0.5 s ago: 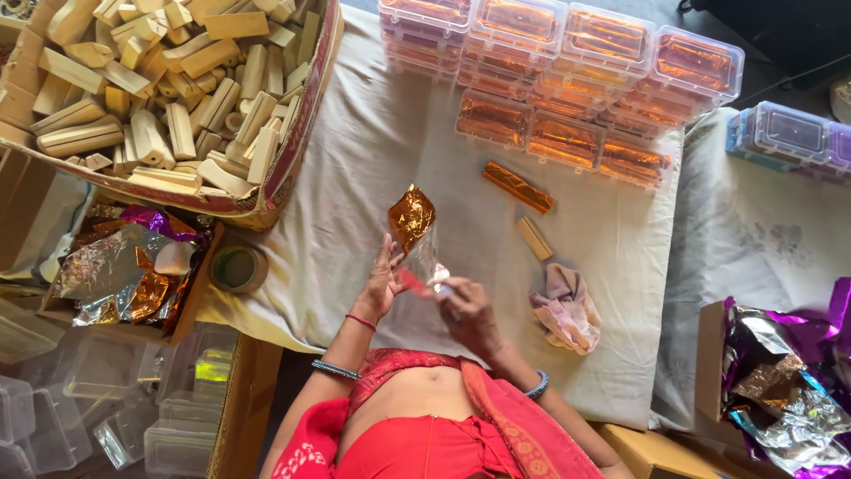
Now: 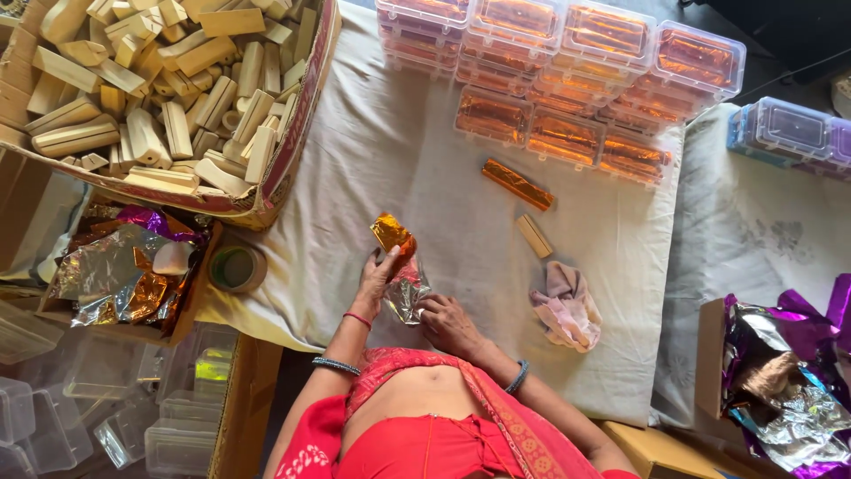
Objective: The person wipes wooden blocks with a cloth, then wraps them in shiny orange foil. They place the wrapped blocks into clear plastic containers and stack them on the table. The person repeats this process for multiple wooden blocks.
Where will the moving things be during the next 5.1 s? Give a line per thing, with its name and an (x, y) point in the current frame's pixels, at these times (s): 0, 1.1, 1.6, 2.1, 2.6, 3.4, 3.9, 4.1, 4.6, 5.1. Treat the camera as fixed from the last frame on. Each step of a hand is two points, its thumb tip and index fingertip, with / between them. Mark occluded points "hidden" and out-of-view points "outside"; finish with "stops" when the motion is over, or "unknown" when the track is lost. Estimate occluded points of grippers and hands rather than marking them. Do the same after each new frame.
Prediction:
orange and silver foil sheet: (402, 266) (423, 285) (461, 265) (464, 258) (467, 257) (473, 257) stops
pale wooden block: (535, 236) (535, 236) (535, 236) (535, 236) (535, 236) (535, 236) (537, 234) (535, 233) (542, 242) (474, 237)
left hand: (395, 248)/(386, 245) (414, 282)/(416, 272) (429, 278)/(420, 256) (430, 290)/(420, 259) (431, 287)/(418, 260) (470, 300)/(471, 265) stops
right hand: (423, 326)/(421, 317) (433, 273)/(445, 254) (491, 265)/(503, 249) (492, 257)/(498, 246) (485, 288)/(503, 266) (487, 288)/(503, 265) (541, 251)/(549, 237) (537, 245)/(544, 229) (539, 256)/(549, 247) (482, 250)/(483, 235)

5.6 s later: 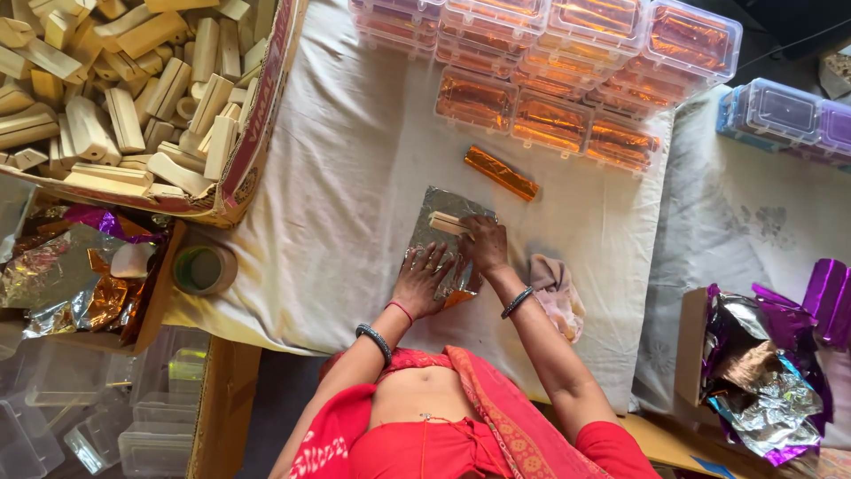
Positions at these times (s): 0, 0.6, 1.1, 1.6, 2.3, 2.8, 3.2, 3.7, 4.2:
pale wooden block: (451, 225) (453, 226) (453, 226) (454, 225) (456, 228) (451, 227) (452, 227) (450, 226) (469, 233)
right hand: (461, 237)/(462, 221) (470, 213)/(476, 195) (466, 220)/(472, 210) (471, 237)/(471, 217) (486, 235)/(490, 210) (460, 239)/(462, 221) (472, 220)/(477, 212) (465, 221)/(474, 204) (473, 250)/(476, 234)

